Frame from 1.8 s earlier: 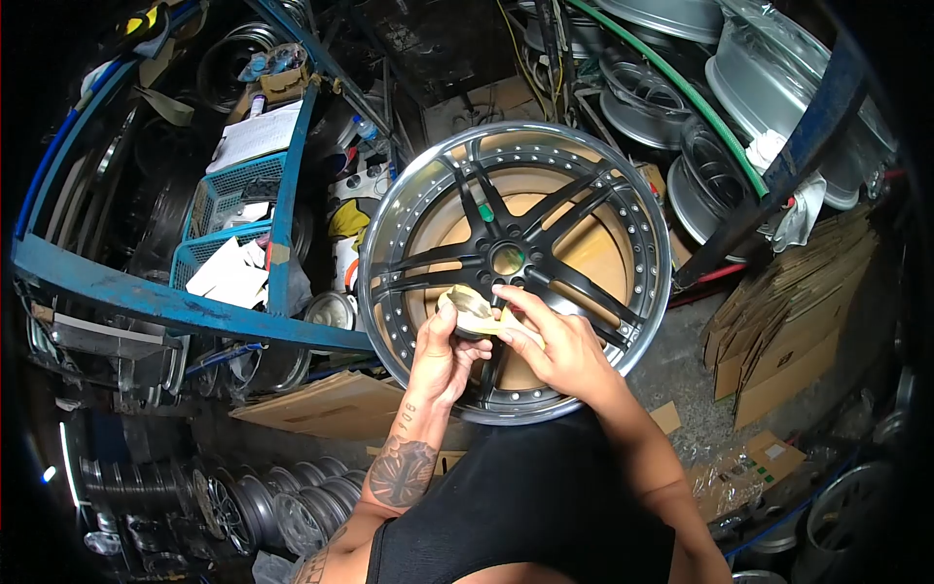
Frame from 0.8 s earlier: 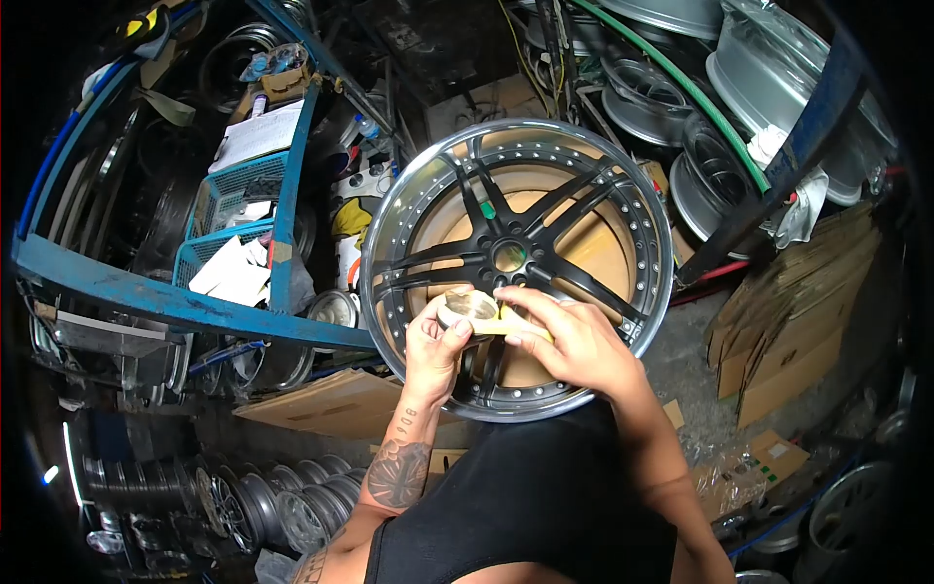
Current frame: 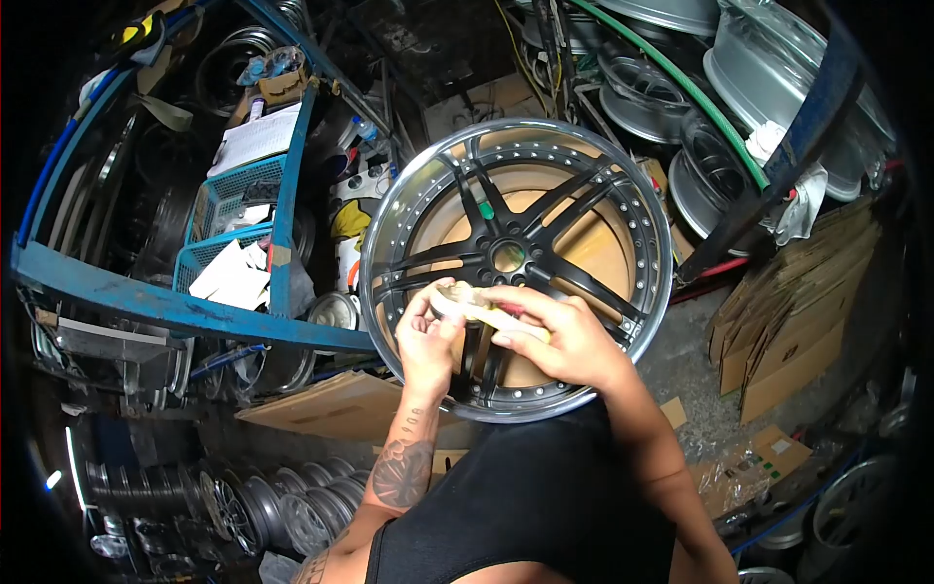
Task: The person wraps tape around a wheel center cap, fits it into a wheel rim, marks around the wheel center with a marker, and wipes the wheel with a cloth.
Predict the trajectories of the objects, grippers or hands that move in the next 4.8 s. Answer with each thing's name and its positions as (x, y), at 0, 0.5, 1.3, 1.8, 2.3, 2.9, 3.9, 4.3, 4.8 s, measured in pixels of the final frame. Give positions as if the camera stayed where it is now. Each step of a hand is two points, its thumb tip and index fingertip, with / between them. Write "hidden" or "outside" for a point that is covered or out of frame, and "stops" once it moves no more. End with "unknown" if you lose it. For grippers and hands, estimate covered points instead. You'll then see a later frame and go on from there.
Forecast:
round black wheel center cap: (454, 302) (466, 312) (447, 294) (464, 308) (454, 306) (466, 306) (456, 301) (476, 308) (461, 307)
roll of yellowish tape with red core: (528, 326) (527, 311) (520, 311) (521, 295) (527, 294) (525, 311) (525, 296) (528, 297) (515, 313)
left hand: (464, 307)/(447, 279) (432, 304)/(465, 289) (454, 307)/(442, 278) (445, 308)/(465, 291) (437, 308)/(456, 288) (441, 311)/(465, 284) (431, 311)/(458, 287) (450, 300)/(476, 286) (434, 301)/(459, 286)
right hand: (501, 336)/(489, 292) (509, 321)/(492, 292) (505, 326)/(496, 276) (498, 320)/(493, 306) (504, 320)/(495, 285) (507, 322)/(485, 296) (503, 319)/(481, 272) (509, 320)/(495, 303) (495, 321)/(485, 272)

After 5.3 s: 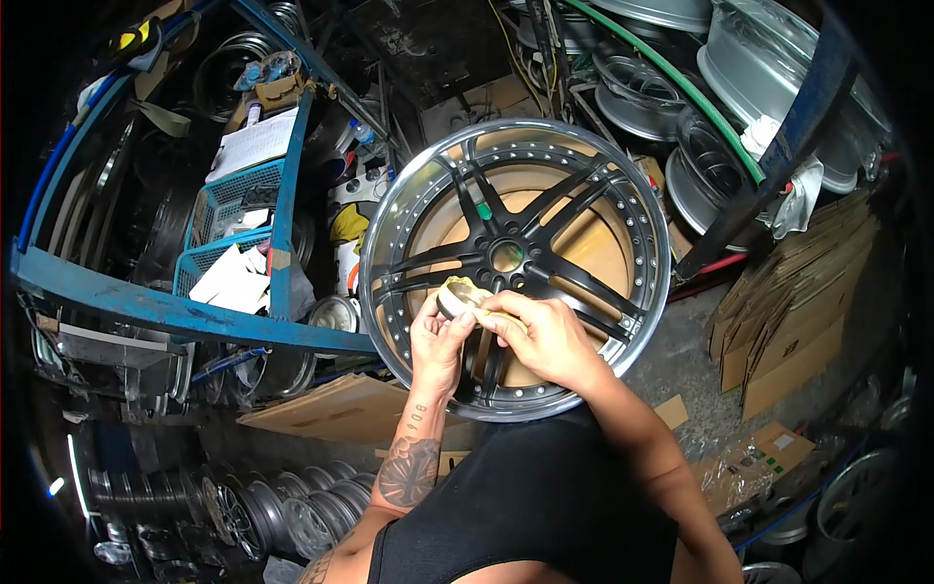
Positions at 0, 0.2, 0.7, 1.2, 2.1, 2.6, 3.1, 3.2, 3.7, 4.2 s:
left hand: (463, 308)/(465, 285) (446, 304)/(463, 292) (444, 307)/(461, 289) (484, 318)/(460, 278) (468, 309)/(456, 278) (440, 308)/(468, 296) (455, 310)/(462, 290) (442, 307)/(458, 291) (464, 311)/(476, 293) (446, 313)/(466, 297)
right hand: (492, 320)/(484, 306) (496, 317)/(482, 285) (500, 322)/(484, 293) (495, 324)/(485, 314) (495, 321)/(480, 296) (492, 321)/(487, 308) (488, 329)/(480, 307) (490, 335)/(480, 299) (494, 321)/(487, 311) (497, 326)/(487, 289)

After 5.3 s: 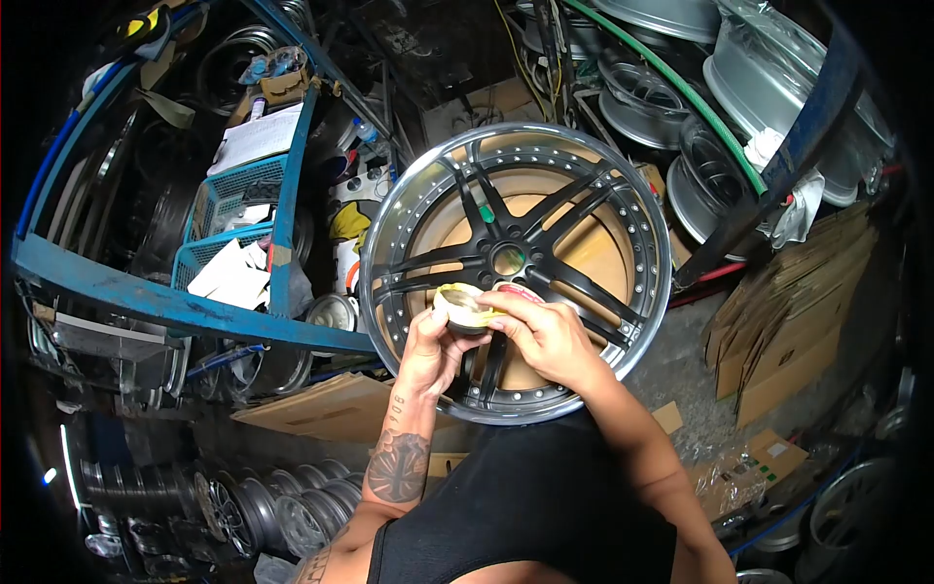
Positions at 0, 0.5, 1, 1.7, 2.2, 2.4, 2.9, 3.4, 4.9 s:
round black wheel center cap: (464, 310) (451, 301) (447, 308) (462, 305) (465, 316) (467, 307) (415, 333) (470, 332) (465, 329)
roll of yellowish tape with red core: (517, 301) (510, 308) (519, 294) (523, 317) (552, 293) (563, 283) (592, 259) (528, 305) (521, 328)
left hand: (434, 305)/(468, 295) (454, 305)/(459, 285) (412, 296)/(452, 289) (473, 312)/(456, 278) (443, 305)/(468, 296) (484, 330)/(465, 278) (439, 342)/(426, 294) (452, 341)/(466, 304) (454, 317)/(463, 296)
right hand: (495, 322)/(486, 297) (488, 333)/(478, 299) (495, 317)/(483, 287) (499, 333)/(491, 286) (496, 328)/(484, 308) (496, 324)/(492, 311) (559, 291)/(538, 238) (501, 315)/(495, 297) (502, 328)/(502, 309)

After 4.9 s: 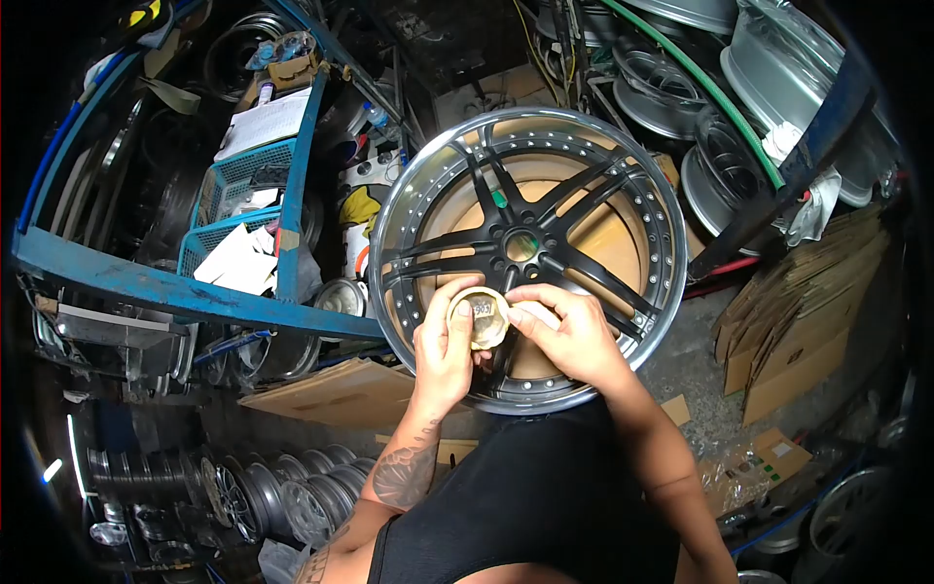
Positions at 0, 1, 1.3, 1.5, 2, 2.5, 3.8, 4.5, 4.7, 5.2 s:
round black wheel center cap: (477, 317) (506, 322) (507, 328) (513, 321) (506, 326) (504, 331) (515, 349) (515, 323) (519, 328) (535, 358)
roll of yellowish tape with red core: (534, 317) (538, 336) (533, 353) (528, 355) hidden hidden hidden (551, 343) (558, 348) (565, 357)
left hand: (466, 303)/(475, 283) (506, 343)/(498, 292) (501, 334)/(493, 292) (499, 329)/(500, 284) (489, 331)/(498, 301) (502, 343)/(509, 308) (520, 367)/(528, 335) (536, 350)/(511, 290) (538, 357)/(517, 293) (547, 383)/(542, 325)
right hand: (515, 316)/(515, 297) (518, 326)/(523, 322) (521, 337)/(521, 340) (521, 332)/(524, 344) (525, 340)/(536, 348) (526, 340)/(540, 344) (534, 341)/(540, 339) (545, 311)/(528, 305) (553, 313)/(533, 314) (551, 336)/(547, 345)

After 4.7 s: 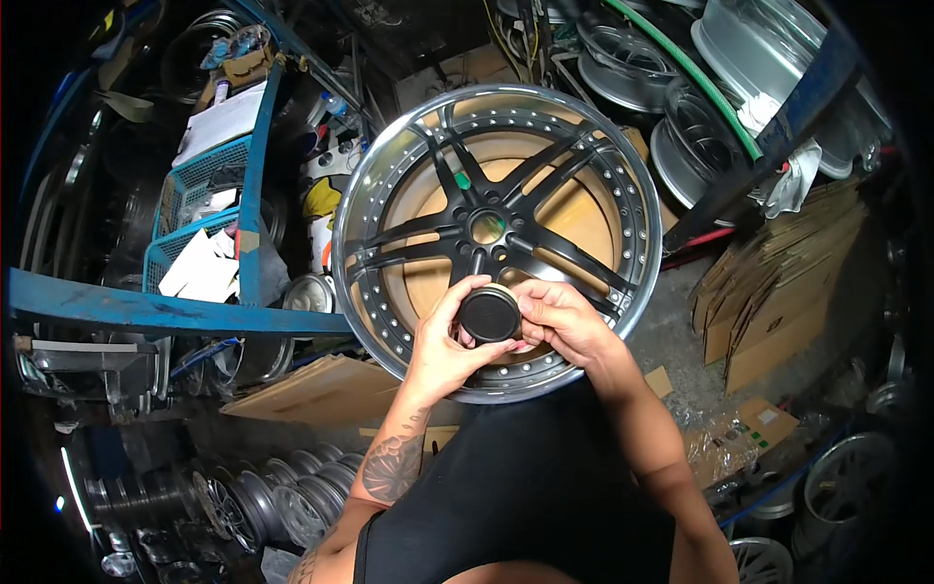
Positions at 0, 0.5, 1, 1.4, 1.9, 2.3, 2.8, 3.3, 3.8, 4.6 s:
round black wheel center cap: (489, 315) (509, 347) (508, 344) (505, 355) (502, 351) (483, 301) (479, 299) (481, 310) (472, 224) (485, 223)
roll of yellowish tape with red core: (531, 334) (539, 343) (548, 352) (544, 363) (534, 348) (525, 335) (516, 327) (524, 323) (632, 272) (616, 265)
left hand: (511, 345)/(484, 278) (523, 371)/(513, 311) (531, 366)/(498, 308) (521, 379)/(500, 312) (512, 377)/(494, 312) (498, 335)/(472, 270) (503, 323)/(463, 269) (500, 339)/(473, 275) (493, 241)/(458, 207) (498, 241)/(472, 206)
right hand: (523, 297)/(502, 300) (523, 322)/(519, 332) (533, 333)/(521, 337) (531, 341)/(521, 347) (527, 339)/(516, 345) (525, 305)/(507, 298) (511, 294)/(494, 283) (511, 298)/(496, 286) (647, 270)/(637, 248) (628, 267)/(618, 250)

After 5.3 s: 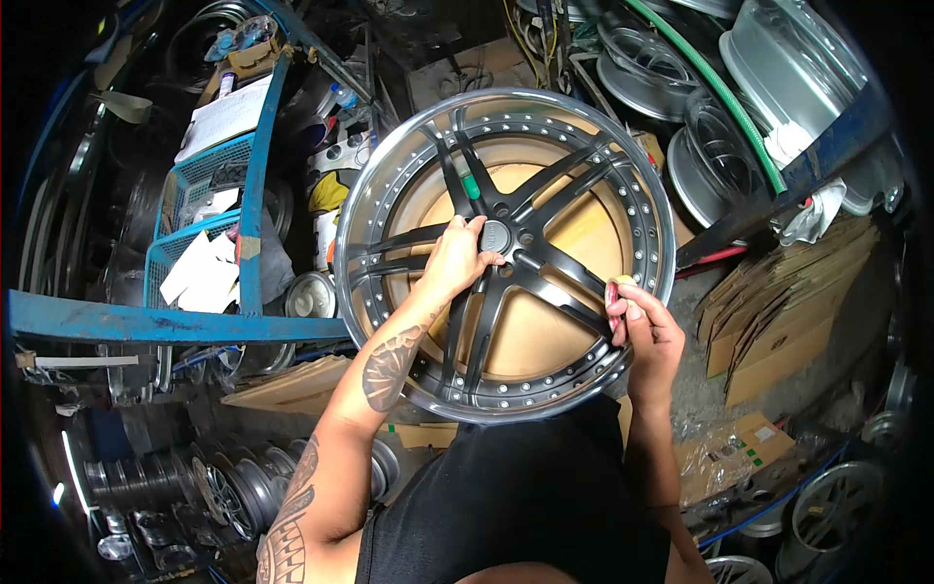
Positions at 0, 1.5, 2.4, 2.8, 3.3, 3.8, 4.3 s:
roll of yellowish tape with red core: (617, 304) (593, 305) (522, 329) (515, 353) stops
left hand: (502, 262)/(482, 217) (491, 267)/(491, 217) (350, 327)/(336, 305) (350, 326)/(329, 307) (358, 303)/(324, 282) (360, 301)/(328, 276) unknown
right hand: (628, 305)/(621, 285) (589, 310)/(580, 286) (525, 345)/(520, 330) (485, 268)/(500, 223) (476, 257)/(492, 216) stops

